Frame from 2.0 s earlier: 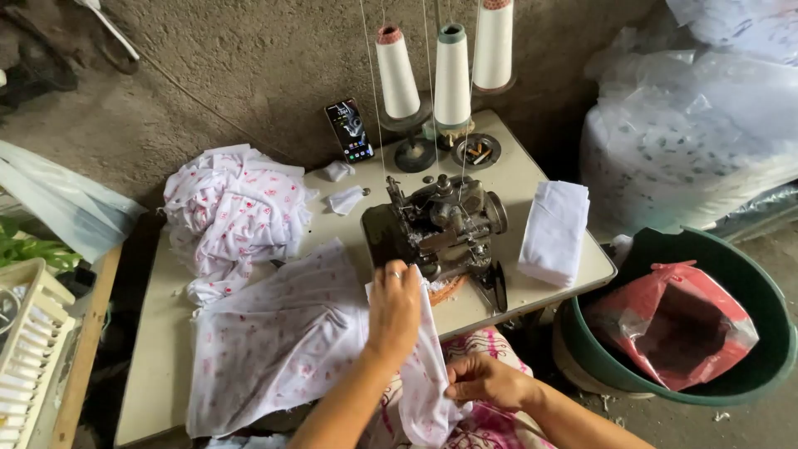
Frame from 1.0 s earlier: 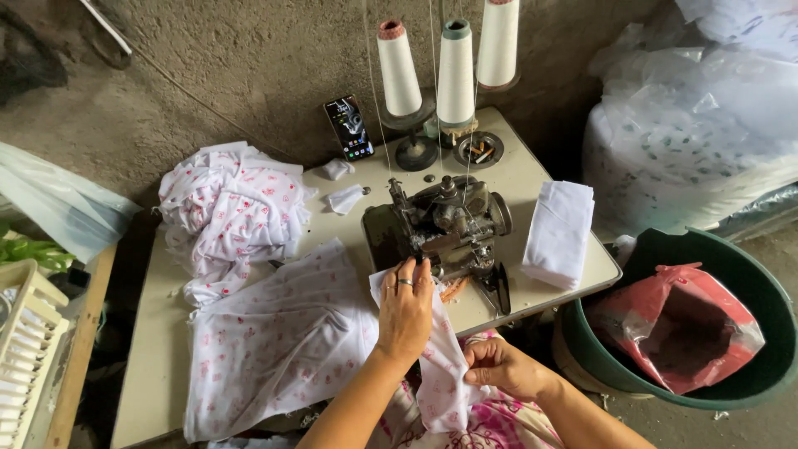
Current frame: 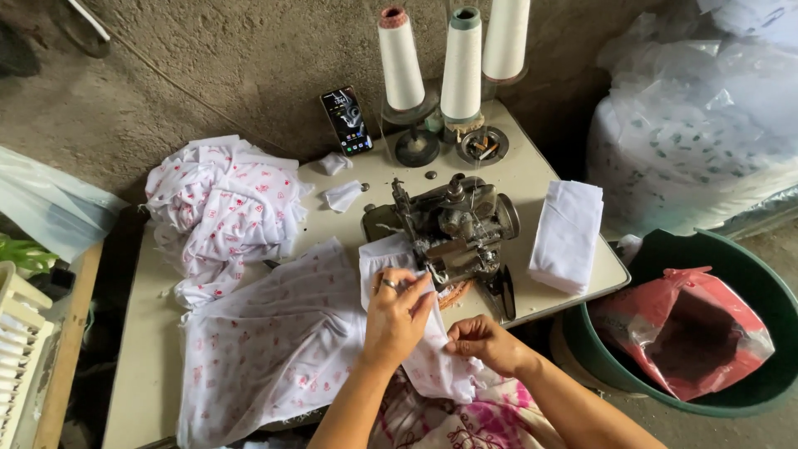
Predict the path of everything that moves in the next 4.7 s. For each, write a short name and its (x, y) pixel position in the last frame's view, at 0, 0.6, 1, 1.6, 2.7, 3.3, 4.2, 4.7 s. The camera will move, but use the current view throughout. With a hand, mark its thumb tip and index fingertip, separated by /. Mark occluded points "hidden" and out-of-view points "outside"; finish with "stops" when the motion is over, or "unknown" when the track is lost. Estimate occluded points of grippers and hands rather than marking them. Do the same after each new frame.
white baby pants with pink print: (426, 337) (426, 324) (418, 309) (406, 308) (409, 315) (404, 321) (408, 313) (402, 310)
left hand: (435, 295)/(428, 277) (435, 289)/(412, 266) (430, 279)/(373, 228) (409, 370)/(396, 331) (368, 371)/(400, 340) (480, 427)/(477, 416) (387, 353)/(392, 346) (360, 310)/(363, 327)
right hand: (446, 349)/(451, 356) (438, 313)/(441, 316) (447, 339)/(447, 347) (473, 367)/(481, 375) (465, 379)/(467, 370) (485, 410)/(488, 408) (492, 385)/(480, 379) (488, 382)/(481, 378)

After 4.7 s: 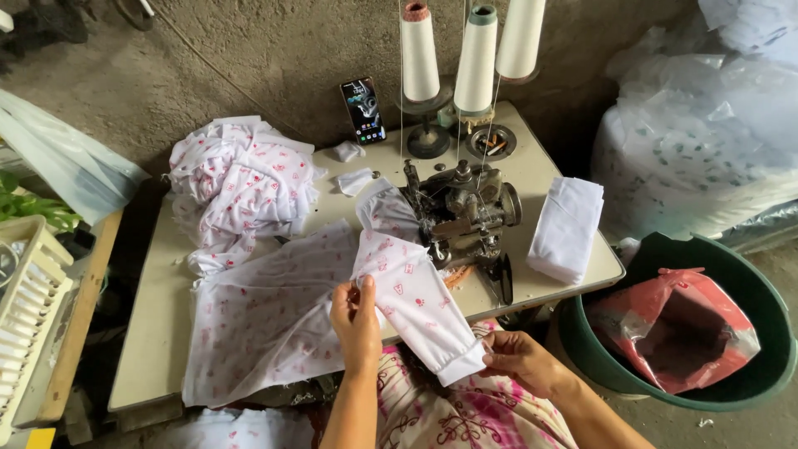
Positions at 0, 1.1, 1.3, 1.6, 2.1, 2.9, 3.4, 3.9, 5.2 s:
white baby pants with pink print: (405, 284) (403, 273) (393, 260) (391, 255) (392, 241) (413, 268) (397, 238) (373, 217) (425, 319)
left hand: (366, 279)/(368, 296) (368, 257)/(345, 239) (426, 267)/(416, 252) (436, 269)/(434, 249) (440, 275)/(434, 260) (404, 230)/(406, 208) (380, 195)/(380, 199) (331, 164)/(330, 164) (358, 368)/(344, 369)
right hand: (482, 359)/(476, 355) (502, 351)/(498, 348) (486, 360)/(480, 361) (486, 364)/(484, 367) (448, 345)/(451, 348) (439, 301)/(454, 292) (436, 281)/(428, 262) (440, 282)/(434, 256) (511, 237)/(509, 242)

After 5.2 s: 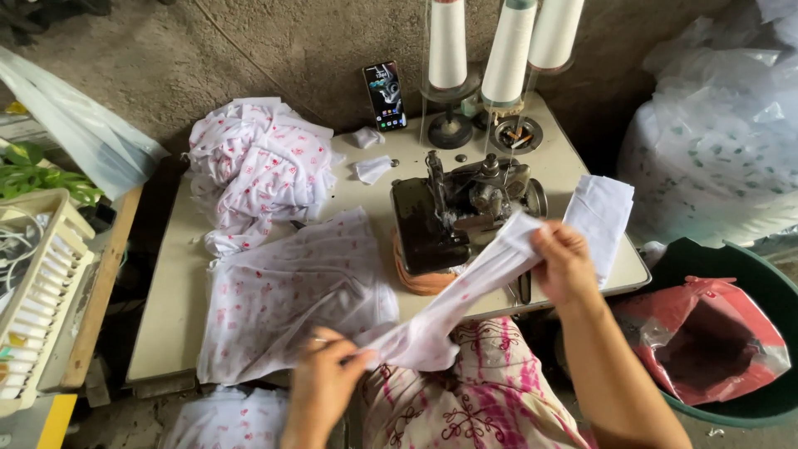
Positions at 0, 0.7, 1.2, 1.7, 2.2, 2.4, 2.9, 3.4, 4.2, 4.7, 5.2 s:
white baby pants with pink print: (443, 312) (452, 422) (367, 367) (333, 376) (269, 350) (183, 276) (269, 302) (298, 279) (291, 285) (256, 338) (256, 338)
white baby pants with pink print: (267, 160) (267, 160) (267, 160) (267, 160) (267, 160) (267, 160) (267, 160) (268, 152) (270, 143) (375, 290) (416, 354)
left hand: (373, 356)/(358, 356) (324, 371)/(338, 377) (349, 356)/(347, 376) (310, 406)/(300, 381) (172, 356)/(148, 335) (84, 295)/(52, 283) (257, 357)/(240, 349) (267, 165)/(243, 147) (216, 88)/(224, 70) (317, 219)/(325, 215) (339, 328)/(349, 298)
right hand: (537, 233)/(535, 238) (535, 342)/(535, 352) (431, 346)/(416, 347) (386, 340)/(381, 328) (333, 240)/(322, 241) (255, 210)/(250, 186) (368, 318)/(357, 309) (381, 321)/(376, 304) (392, 344)/(379, 304) (433, 262)/(434, 243) (495, 336)/(476, 328)

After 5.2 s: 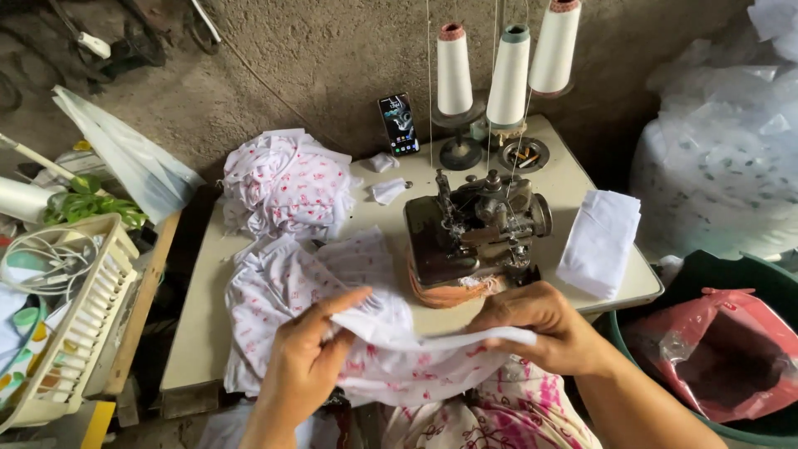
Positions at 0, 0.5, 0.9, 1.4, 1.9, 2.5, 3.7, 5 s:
white baby pants with pink print: (418, 355) (459, 379) (475, 445) (474, 376) (408, 334) (399, 339) (466, 333) (456, 305)
left hand: (347, 332)/(356, 303) (372, 351)/(356, 355) (489, 408)/(495, 371) (451, 289)/(431, 283) (373, 271)/(367, 266) (328, 297)/(321, 285) (460, 282)/(462, 252) (468, 278)/(462, 260)
right hand: (487, 335)/(469, 327) (488, 291)/(477, 279) (446, 277)/(445, 267) (460, 313)/(470, 296) (444, 334)/(446, 327) (447, 336)/(448, 332) (493, 387)/(492, 390) (477, 344)/(482, 352)

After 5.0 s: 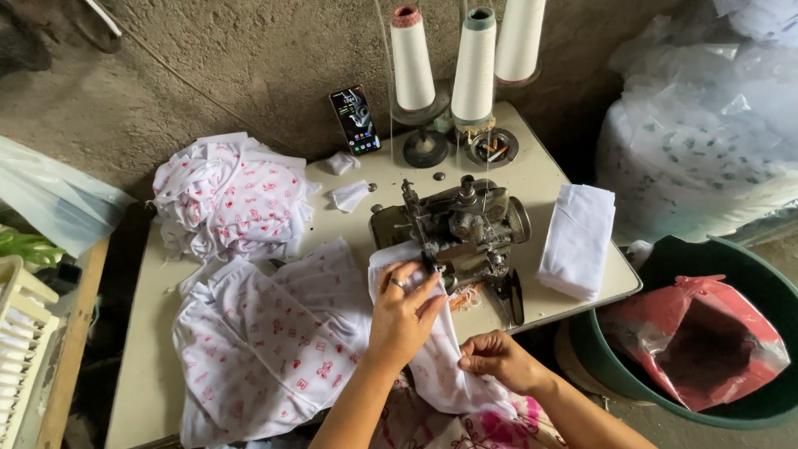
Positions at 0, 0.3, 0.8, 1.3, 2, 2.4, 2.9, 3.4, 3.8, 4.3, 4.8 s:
white baby pants with pink print: (436, 349) (433, 342) (436, 330) (423, 309) (413, 293) (403, 293) (423, 318) (424, 312) (432, 312) (414, 308) (459, 324)
left hand: (445, 298)/(437, 279) (445, 303)/(437, 282) (445, 296)/(435, 284) (438, 280)/(393, 229) (347, 312)/(316, 295) (430, 383)/(427, 370) (468, 399)/(459, 399) (511, 407)/(514, 395) (420, 335)/(426, 341) (367, 295)/(357, 288) (450, 288)/(437, 272)
right hand: (459, 364)/(465, 373) (454, 345)/(460, 353) (449, 316)/(447, 323) (460, 346)/(456, 346) (515, 377)/(523, 369) (467, 338)/(460, 310) (501, 385)/(513, 383) (511, 398)/(498, 397) (510, 385)/(500, 379) (477, 384)/(481, 387) (529, 383)/(516, 366)

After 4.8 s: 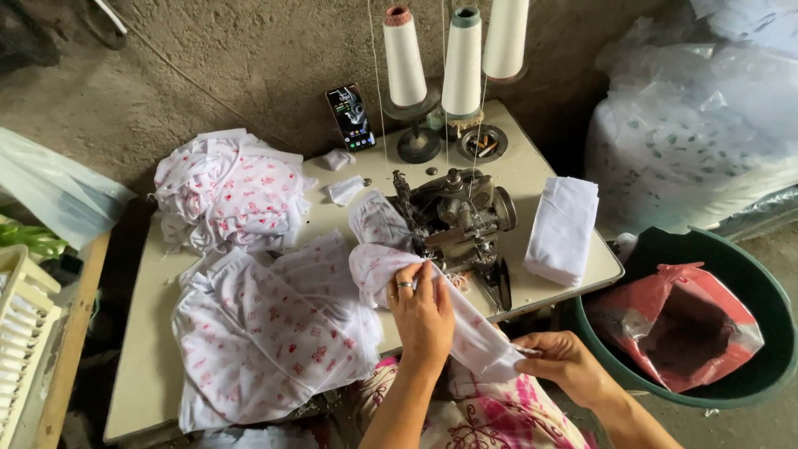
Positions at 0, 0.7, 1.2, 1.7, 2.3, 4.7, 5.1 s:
white baby pants with pink print: (449, 312) (389, 251) (409, 285) (394, 258) (383, 233) (384, 418) (355, 365)
left hand: (440, 277)/(427, 261) (433, 285)/(427, 268) (419, 264)/(415, 256) (379, 209)/(374, 212) (359, 191)/(352, 191) outside/(307, 433) (270, 414)/(310, 387)
right hand: (517, 368)/(504, 352) (445, 349)/(448, 353) (441, 332)/(445, 322) (433, 298)/(426, 284) (433, 286)/(426, 268) (425, 362)/(432, 384) (378, 345)/(358, 327)

